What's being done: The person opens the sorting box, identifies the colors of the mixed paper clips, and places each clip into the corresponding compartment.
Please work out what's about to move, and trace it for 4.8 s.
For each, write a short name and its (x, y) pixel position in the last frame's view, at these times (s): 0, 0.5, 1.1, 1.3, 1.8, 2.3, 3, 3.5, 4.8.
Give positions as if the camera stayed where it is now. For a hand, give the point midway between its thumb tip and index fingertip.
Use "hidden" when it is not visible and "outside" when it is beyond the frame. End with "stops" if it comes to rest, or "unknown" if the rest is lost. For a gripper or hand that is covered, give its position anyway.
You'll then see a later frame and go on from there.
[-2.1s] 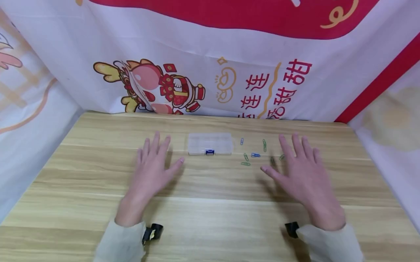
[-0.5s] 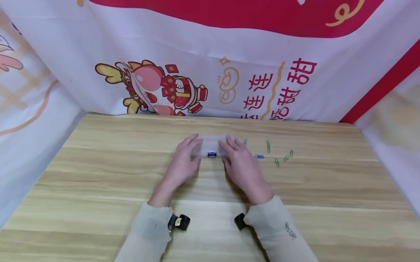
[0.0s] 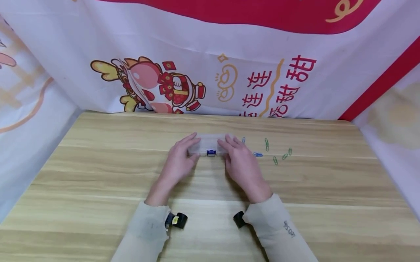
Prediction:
right hand: (218, 148) (214, 147) (209, 150) (209, 151) (212, 155) (213, 154) (211, 154) (210, 156) (219, 148)

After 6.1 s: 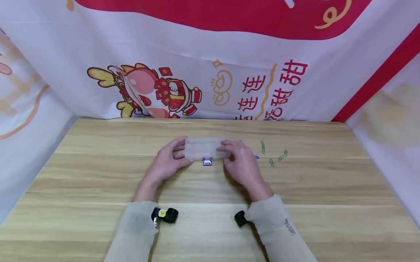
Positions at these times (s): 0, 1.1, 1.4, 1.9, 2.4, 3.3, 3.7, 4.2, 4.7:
right hand: (218, 155) (219, 151) (224, 137) (225, 134) (223, 135) (225, 139) (247, 141) (277, 150) (283, 153)

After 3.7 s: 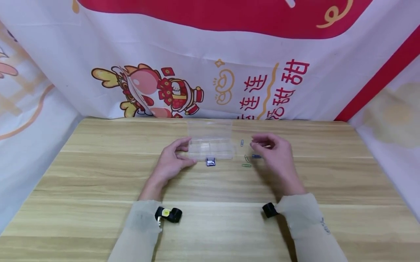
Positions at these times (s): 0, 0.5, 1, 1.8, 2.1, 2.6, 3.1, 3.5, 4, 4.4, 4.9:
green paper clip: (282, 158) (282, 158) (282, 158) hidden hidden hidden (282, 155) (282, 154) (260, 152) (227, 151) (225, 151)
right hand: (249, 140) (279, 149) (285, 152) (279, 155) (278, 155) (279, 157) (280, 154) (283, 152) (259, 151) (228, 150) (225, 151)

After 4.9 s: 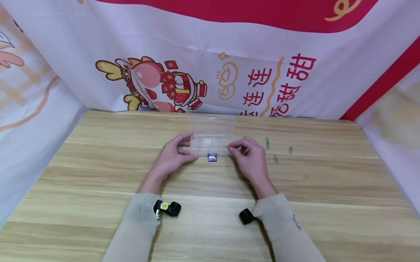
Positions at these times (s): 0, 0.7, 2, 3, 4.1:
right hand: (226, 146) (227, 147) (295, 146) (288, 151) (289, 150)

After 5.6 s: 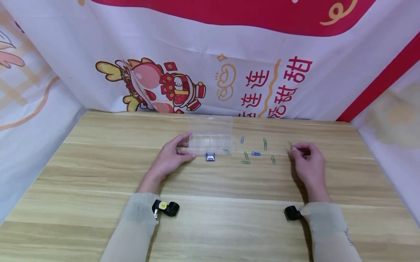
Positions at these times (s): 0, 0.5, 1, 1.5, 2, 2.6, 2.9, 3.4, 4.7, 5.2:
green paper clip: (291, 145) (292, 143) (291, 144) (283, 143) (250, 142) (227, 144) (227, 146) stops
right hand: (290, 146) (292, 143) (292, 144) (283, 143) (251, 142) (228, 145) (227, 145) (228, 145) (263, 145) (255, 152)

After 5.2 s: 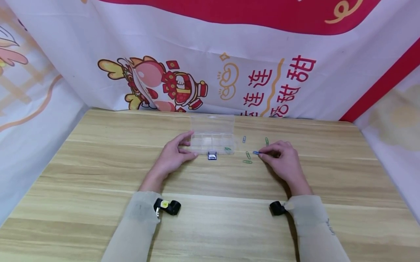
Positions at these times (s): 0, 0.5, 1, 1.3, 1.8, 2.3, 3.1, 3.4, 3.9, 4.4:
blue paper clip: (257, 153) (257, 152) (256, 152) (257, 151) (260, 146) (261, 144) (233, 137) (229, 136) (228, 141) (228, 141)
right hand: (257, 152) (257, 152) (257, 152) (258, 152) (261, 146) (262, 143) (235, 138) (231, 137) (231, 137) (238, 137)

